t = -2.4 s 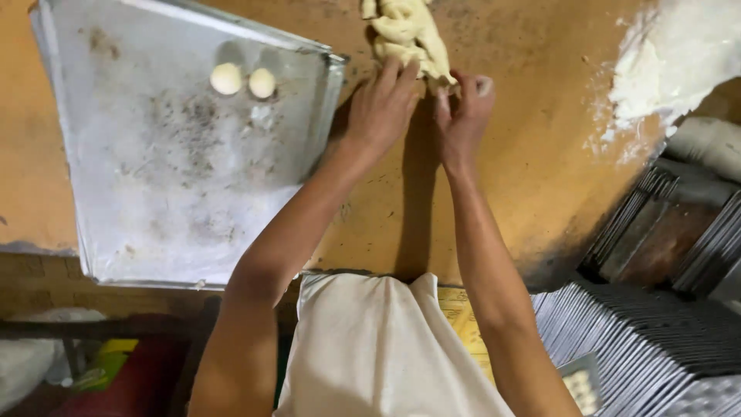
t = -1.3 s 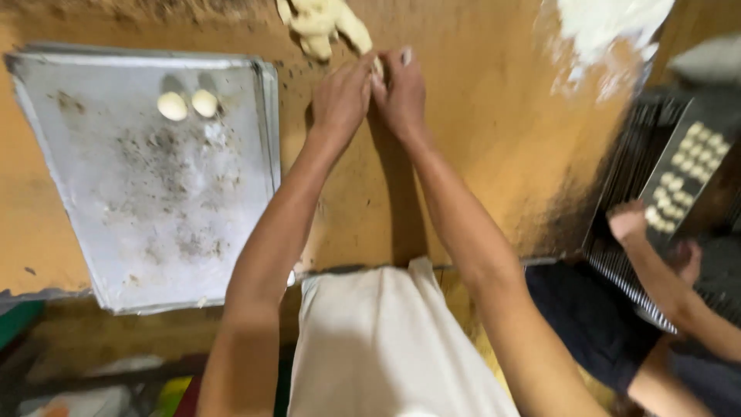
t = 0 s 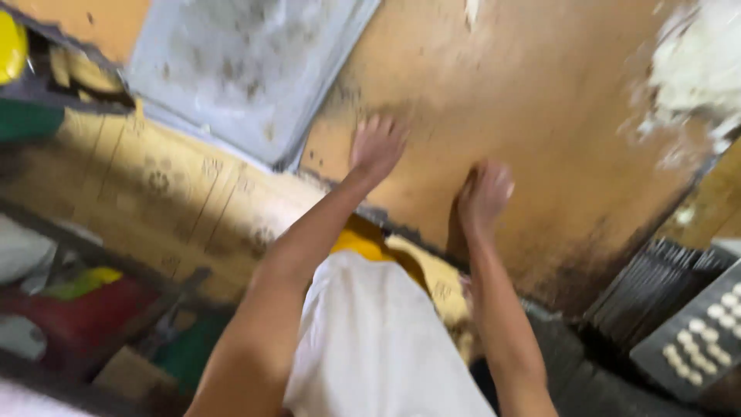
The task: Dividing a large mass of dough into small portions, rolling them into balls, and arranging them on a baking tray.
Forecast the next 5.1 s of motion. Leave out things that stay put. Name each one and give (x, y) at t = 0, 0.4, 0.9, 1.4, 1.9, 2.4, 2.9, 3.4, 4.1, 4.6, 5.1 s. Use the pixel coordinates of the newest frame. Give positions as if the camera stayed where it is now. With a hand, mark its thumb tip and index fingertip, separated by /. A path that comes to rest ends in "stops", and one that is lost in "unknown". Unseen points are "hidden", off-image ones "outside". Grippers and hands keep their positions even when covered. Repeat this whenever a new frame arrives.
large dough mass: (471, 12) (471, 12) (471, 12) (471, 12) (471, 12) (471, 12) (471, 12) outside (419, 9) (427, 10) (427, 10)
dough ball: hidden hidden hidden hidden hidden (431, 86) outside outside stops
left hand: (406, 135)/(400, 129) (417, 114)/(411, 101) (421, 113)/(418, 91) (416, 107)/(413, 87) (432, 71)/(430, 56) outside outside outside (415, 96)/(403, 87) (409, 139)/(411, 136) (435, 160)/(432, 166)
right hand: (468, 197)/(471, 191) (485, 162)/(486, 155) (483, 140)/(483, 144) (484, 135)/(491, 150) (499, 109)/(492, 110) (432, 75)/(434, 61) outside outside (414, 14)/(428, 10) (407, 168)/(421, 145) (467, 181)/(492, 151)

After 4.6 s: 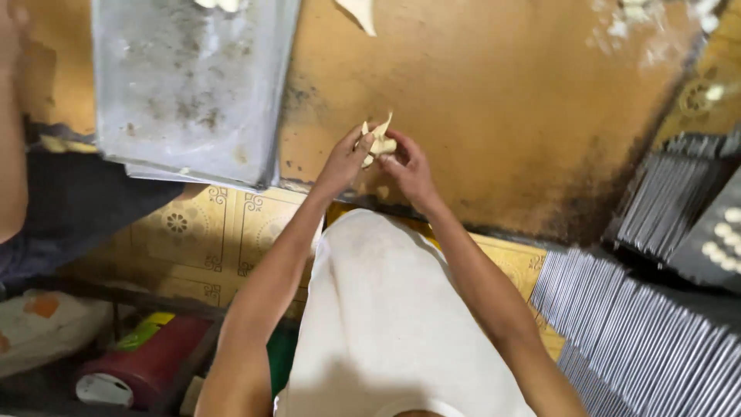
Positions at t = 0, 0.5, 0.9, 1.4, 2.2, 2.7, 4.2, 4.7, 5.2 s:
large dough mass: (358, 12) (358, 12) (358, 12) (358, 12) (358, 12) (358, 12) (358, 12) (358, 12) outside
dough ball: hidden hidden (350, 174) hidden hidden hidden (205, 15) (204, 23) (204, 23)
dough ball: hidden hidden hidden hidden hidden hidden (252, 40) (225, 26) (225, 26)
small dough piece: hidden (454, 94) (449, 98) (449, 98) (449, 98) (449, 98) (449, 98) (449, 98) (437, 45)
left hand: (372, 129)/(376, 123) (403, 140)/(403, 147) (356, 170)/(349, 164) (382, 157)/(381, 154) (385, 120)/(382, 106) (395, 93)/(387, 76) (203, 17)/outside (266, 17)/(269, 5) outside
right hand: (380, 156)/(388, 129) (441, 151)/(456, 116) (474, 189)/(472, 187) (462, 186)/(458, 175) (467, 150)/(468, 150) (470, 133)/(474, 126) (236, 36)/(228, 24) (368, 51)/(372, 38) (437, 37)/(441, 29)

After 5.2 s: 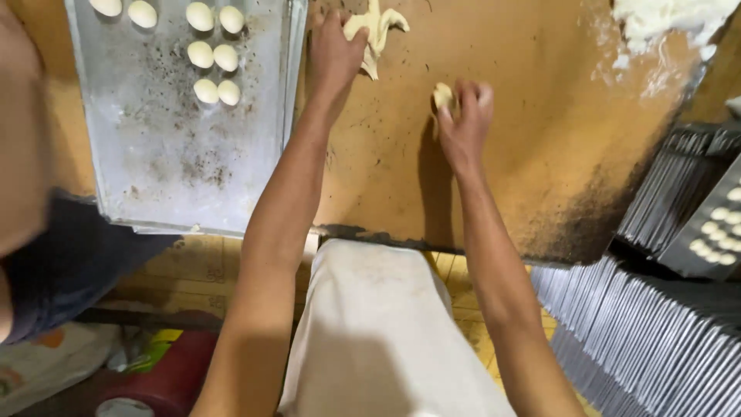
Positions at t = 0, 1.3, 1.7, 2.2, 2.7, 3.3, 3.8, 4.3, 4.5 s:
large dough mass: (373, 29) (378, 125) (381, 160) (376, 214) (410, 178) (410, 195) (403, 199) (396, 203) (405, 206)
oblong dough piece: hidden hidden hidden (363, 100) (358, 61) stops
left hand: (363, 35)/(352, 18) (366, 122)/(378, 106) (384, 141)/(380, 136) (370, 124)/(369, 114) (421, 206)/(417, 178) (417, 206)/(406, 184) (418, 195)/(404, 203) (408, 217)/(401, 188) (406, 209)/(401, 208)
right hand: (446, 102)/(450, 93) (380, 153)/(388, 106) (376, 170)/(382, 146) (371, 217)/(381, 214) (415, 186)/(426, 157) (409, 219)/(417, 192) (404, 215)/(414, 216) (393, 224)/(396, 197) (405, 231)/(411, 201)

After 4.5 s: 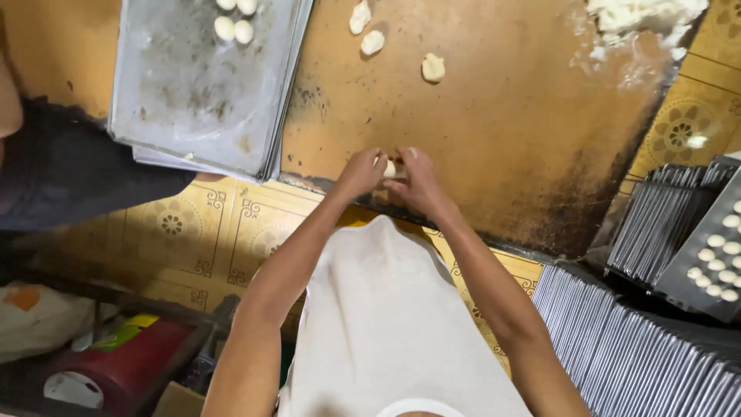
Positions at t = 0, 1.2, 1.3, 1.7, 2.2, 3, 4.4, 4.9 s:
small dough piece: hidden hidden hidden hidden hidden (357, 165) hidden (336, 134)
left hand: (387, 159)/(383, 163) (397, 148)/(384, 164) (394, 143)/(382, 159) (388, 167)/(377, 135) (397, 154)/(387, 169) (374, 170)/(366, 159) (351, 104)/(347, 127) (342, 133)/(343, 122)
right hand: (384, 183)/(392, 151) (387, 170)/(393, 181) (387, 173)/(394, 179) (395, 188)/(402, 158) (390, 178)/(402, 189) (428, 130)/(438, 123) (342, 145)/(354, 148) (390, 40)/(393, 29)

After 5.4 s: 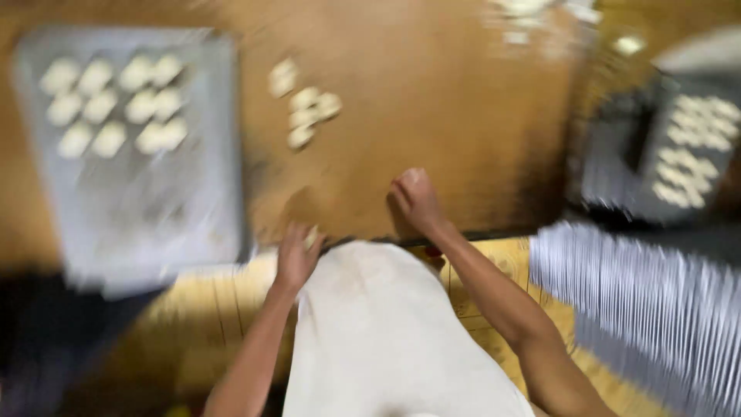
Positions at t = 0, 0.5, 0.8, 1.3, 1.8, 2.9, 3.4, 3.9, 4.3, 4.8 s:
small dough piece: hidden hidden hidden hidden hidden (392, 170) (176, 179) (186, 182) stops
small dough piece: (310, 239) hidden hidden hidden hidden (264, 195) (155, 180) (160, 185) stops
left hand: (320, 236)/(306, 228) (339, 202)/(332, 188) (338, 181)/(329, 173) (330, 179)/(322, 171) (326, 152)/(312, 134) (250, 209)/(245, 200) (140, 184)/(122, 177) (306, 151)/(275, 127) (323, 195)/(319, 181) (338, 164)/(326, 159)
right hand: (388, 191)/(390, 191) (388, 187)/(390, 180) (396, 181)/(397, 179) (395, 178)/(399, 182) (388, 154)/(387, 155) (381, 171)/(380, 162) (164, 190)/(157, 180) (323, 123)/(321, 108) (411, 198)/(410, 192) (388, 170)/(385, 155)

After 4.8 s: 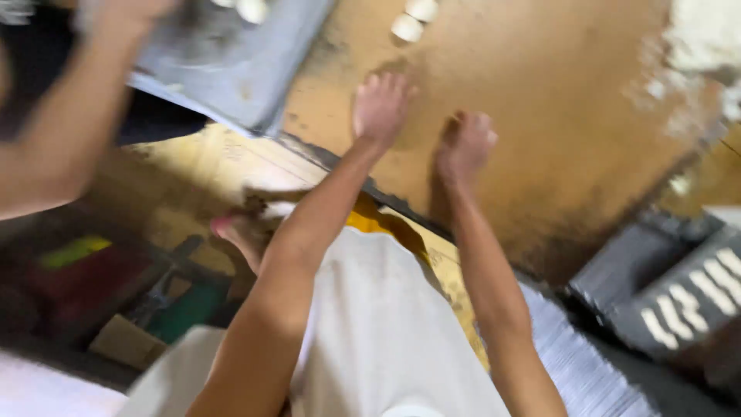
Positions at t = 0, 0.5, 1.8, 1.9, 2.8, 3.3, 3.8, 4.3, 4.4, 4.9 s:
small dough piece: (406, 28) (406, 28) (406, 28) (406, 28) (430, 93) hidden hidden hidden hidden hidden
small dough piece: hidden hidden (360, 101) (304, 78) (244, 42) stops
left hand: (414, 96)/(405, 84) (412, 100)/(409, 72) (206, 10)/outside (213, 11)/outside (424, 12)/outside (404, 106)/(395, 85) (393, 133)/(388, 110) (403, 105)/(403, 86) (410, 93)/(407, 73) (403, 94)/(406, 70)
right hand: (456, 136)/(464, 120) (458, 128)/(468, 115) (351, 94)/(346, 76) (282, 61)/(278, 45) (429, 89)/(432, 78) (452, 129)/(457, 122) (446, 164)/(448, 164) (456, 130)/(454, 126) (461, 117)/(461, 112) (457, 129)/(452, 127)

